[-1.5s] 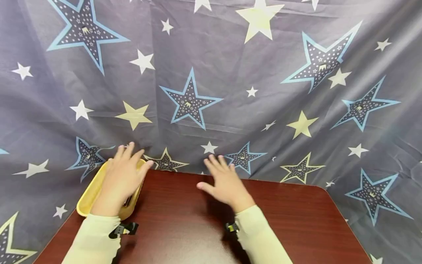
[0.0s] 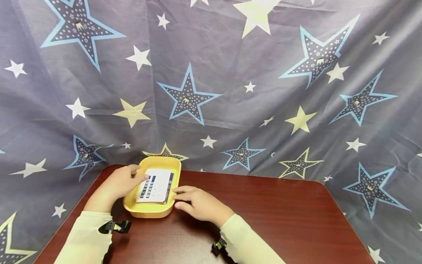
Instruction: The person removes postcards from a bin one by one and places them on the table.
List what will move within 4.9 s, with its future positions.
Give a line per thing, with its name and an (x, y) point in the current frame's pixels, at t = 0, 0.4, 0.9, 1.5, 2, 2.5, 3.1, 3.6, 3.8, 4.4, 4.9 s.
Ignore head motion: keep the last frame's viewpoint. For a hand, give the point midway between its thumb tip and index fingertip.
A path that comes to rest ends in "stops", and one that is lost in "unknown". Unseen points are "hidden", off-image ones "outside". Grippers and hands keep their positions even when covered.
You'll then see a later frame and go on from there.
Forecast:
yellow plastic bin: (154, 186) (182, 188) (201, 189) (203, 189) stops
white postcard with blue text blocks: (154, 186) (154, 186) (154, 186) (154, 186) (154, 186) (154, 186) (154, 186) (197, 193) (197, 193) (198, 191) (213, 179)
left hand: (139, 171) (164, 175) (179, 177) (180, 184) (180, 188) stops
right hand: (169, 199) (196, 192) (215, 183) (217, 183) (217, 186) (221, 179) (200, 175) (198, 186) (198, 186) (202, 185) (215, 171)

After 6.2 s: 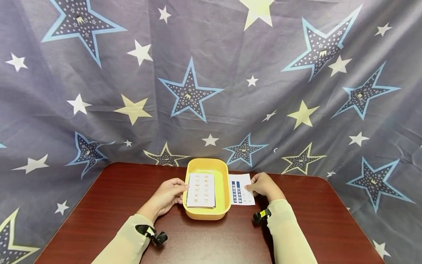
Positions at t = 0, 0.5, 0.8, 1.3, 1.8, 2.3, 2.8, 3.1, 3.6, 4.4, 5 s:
white postcard with gold characters: (201, 190) (201, 190) (201, 190) (201, 190) (201, 190) (201, 190) (202, 187) (210, 180) (227, 175) (247, 183) (246, 189)
right hand: (243, 187) (244, 188) (244, 180) (221, 172) (201, 165) (201, 182) (207, 177) (214, 171) (230, 168) (247, 177) (246, 184)

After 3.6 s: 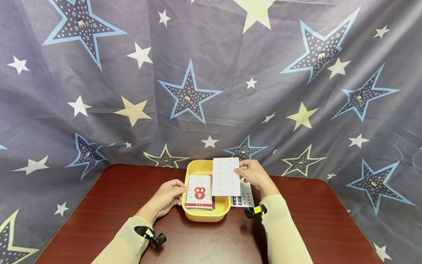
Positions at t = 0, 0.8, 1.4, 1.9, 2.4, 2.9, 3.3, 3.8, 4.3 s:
white postcard with gold characters: (226, 177) (246, 185) (245, 191) (243, 191) (245, 187) stops
right hand: (229, 169) (247, 179) (246, 185) (246, 186) (238, 175) (204, 165) (199, 180) (203, 186) (205, 176)

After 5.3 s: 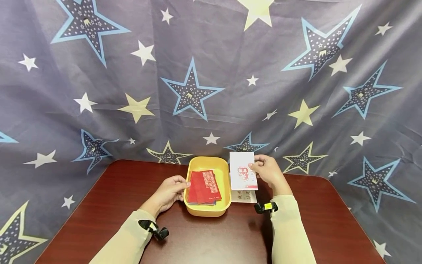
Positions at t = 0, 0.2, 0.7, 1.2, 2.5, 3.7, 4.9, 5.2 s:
white postcard with red emblem: (243, 171) (248, 175) (245, 186) (244, 188) (244, 188) (241, 191) stops
red postcard with small text: (204, 186) (204, 186) (204, 186) (204, 186) (204, 186) (204, 186) (206, 180) (218, 173)
right hand: (243, 162) (248, 167) (245, 179) (247, 182) (248, 182) (224, 164) (208, 172) (219, 166)

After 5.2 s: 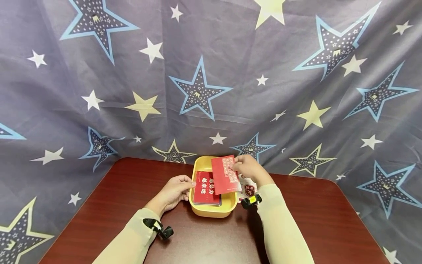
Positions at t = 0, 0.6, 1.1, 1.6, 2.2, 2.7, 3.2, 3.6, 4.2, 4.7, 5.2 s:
red postcard with small text: (226, 175) (253, 177) (255, 185) (255, 187) (256, 189) (262, 185) stops
red postcard with large white characters: (206, 188) (206, 188) (206, 188) (206, 188) (206, 188) (206, 188) (206, 188) (206, 188) (206, 188) (209, 188) (214, 181)
right hand: (225, 166) (251, 169) (252, 177) (252, 181) (253, 183) (253, 178) (240, 170) (221, 168) (204, 170) (204, 179) (211, 168)

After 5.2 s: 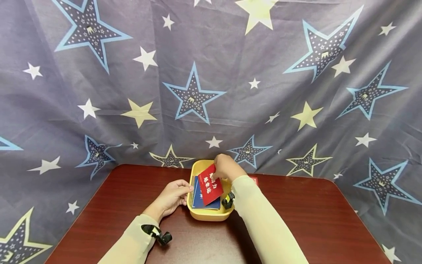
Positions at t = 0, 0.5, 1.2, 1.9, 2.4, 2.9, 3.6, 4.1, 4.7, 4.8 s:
red postcard with large white characters: (211, 185) (225, 174) (245, 171) (253, 184) (252, 188) (250, 190) stops
right hand: (209, 172) (224, 167) (245, 166) (254, 180) (253, 185) (253, 188) (244, 172) (219, 174) (205, 182) (204, 184)

